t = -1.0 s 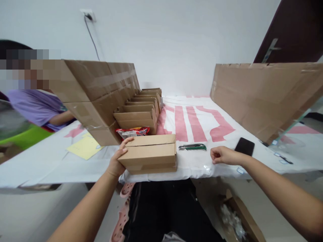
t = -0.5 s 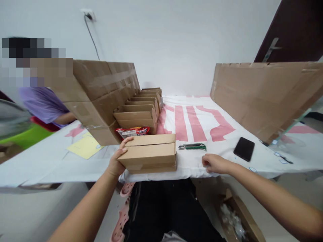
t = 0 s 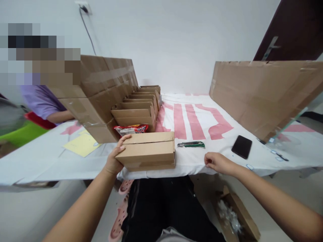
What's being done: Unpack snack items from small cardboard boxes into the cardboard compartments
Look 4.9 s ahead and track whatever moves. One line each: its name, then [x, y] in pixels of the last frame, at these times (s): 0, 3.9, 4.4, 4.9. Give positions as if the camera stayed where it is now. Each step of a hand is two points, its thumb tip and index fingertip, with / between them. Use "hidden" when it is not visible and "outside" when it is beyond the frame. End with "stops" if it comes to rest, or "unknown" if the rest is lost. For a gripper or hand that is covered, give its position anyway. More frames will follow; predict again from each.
left hand: [125, 146]/[130, 136] [126, 159]/[128, 155] [126, 160]/[131, 160] [128, 155]/[125, 158]

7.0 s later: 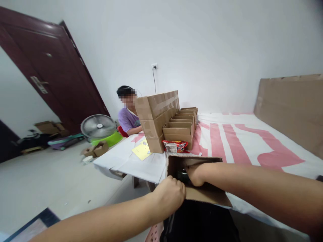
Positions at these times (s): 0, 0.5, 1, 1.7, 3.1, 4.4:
small brown cardboard box: [198, 180] [201, 179] [199, 172] [182, 159] [170, 156] [176, 145]
green and white packet: [184, 175] hidden hidden [188, 114] [195, 161] [197, 165]
left hand: [178, 193]/[178, 193] [183, 193]/[184, 192] [177, 187]/[182, 184] [190, 126]/[181, 109] [174, 173]/[174, 161] [175, 156]/[160, 146]

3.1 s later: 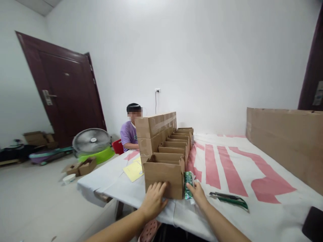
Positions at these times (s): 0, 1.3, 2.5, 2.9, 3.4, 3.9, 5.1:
small brown cardboard box: [164, 177] [169, 169] [176, 154] stops
green and white packet: [189, 185] [191, 191] [186, 196] [174, 191] [173, 185] [175, 178] [172, 167]
left hand: [166, 198]/[167, 183] [169, 178]/[154, 166] [186, 205]/[189, 181] [167, 197]/[171, 181] [166, 189]/[176, 176] [170, 182]/[176, 171] [182, 175]/[184, 171]
right hand: [188, 183]/[192, 187] [189, 187]/[192, 187] [185, 196]/[185, 186] [185, 196]/[185, 191] [186, 200]/[184, 197] [185, 204]/[182, 201] [184, 203]/[182, 200]

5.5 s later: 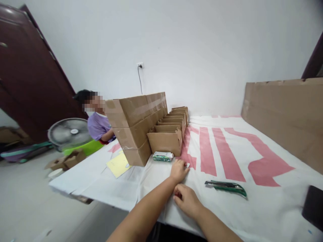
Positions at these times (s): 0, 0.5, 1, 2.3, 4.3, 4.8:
yellow sticker backing sheet: [119, 163] [119, 163] [119, 163] [145, 196] [185, 194] [187, 196]
small blue-edged white sticker: [188, 165] [189, 165] [164, 174] [214, 203] stops
left hand: [188, 168]/[187, 166] [188, 169]/[189, 166] [159, 174]/[163, 171] [161, 219]/[165, 218] [207, 215]/[207, 200] [200, 203]/[202, 208]
right hand: [176, 198]/[175, 196] [177, 196]/[175, 196] [175, 196]/[174, 197] [168, 203]/[161, 193] unknown

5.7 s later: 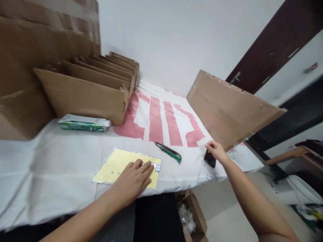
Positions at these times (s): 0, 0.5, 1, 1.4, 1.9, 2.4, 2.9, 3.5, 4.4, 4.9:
small blue-edged white sticker: hidden [233, 168] [233, 167] [209, 150] [150, 177] stops
small blue-edged white sticker: [208, 177] [208, 177] [208, 177] [208, 177] [208, 177] [208, 176] [207, 175] [148, 161] stops
small blue-edged white sticker: [216, 175] [216, 175] [216, 175] [216, 175] [216, 175] [216, 175] [216, 175] [216, 175] [217, 172] [207, 163]
left hand: [150, 177]/[155, 169] [153, 175]/[156, 169] [152, 175]/[155, 170] [148, 173]/[151, 173] [147, 173]/[148, 174] [150, 175]/[149, 180] [150, 175]/[148, 181] [143, 170]/[145, 172] [151, 180]/[154, 165] [140, 168]/[145, 162]
right hand: [205, 145]/[207, 148] [233, 166]/[235, 170] [233, 167]/[234, 169] [210, 150]/[212, 149] [153, 174]/[152, 167] [194, 170]/[193, 171] [207, 175]/[205, 175] [150, 158]/[147, 161] [218, 172]/[216, 169] [206, 163]/[207, 164]

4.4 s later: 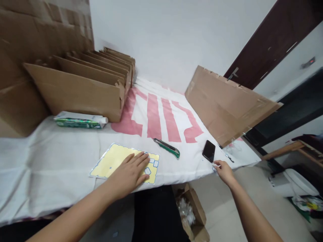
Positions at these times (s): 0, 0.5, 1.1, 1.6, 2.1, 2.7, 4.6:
yellow sticker backing sheet: [125, 163] [129, 165] [132, 168] [126, 165] [126, 163] [127, 164] [137, 168]
small blue-edged white sticker: [215, 166] [205, 158] [129, 155] [141, 161] stops
left hand: [149, 174]/[152, 161] [138, 164]/[142, 158] [119, 158]/[127, 155] [134, 162]/[133, 161] [137, 161]/[134, 161] [137, 162]/[135, 160] [132, 165]/[133, 157]
right hand: [216, 166]/[213, 164] [204, 158]/[204, 158] [131, 157]/[129, 153] [168, 154]/[169, 154] [228, 157]/[228, 156] [229, 153]/[227, 152] unknown

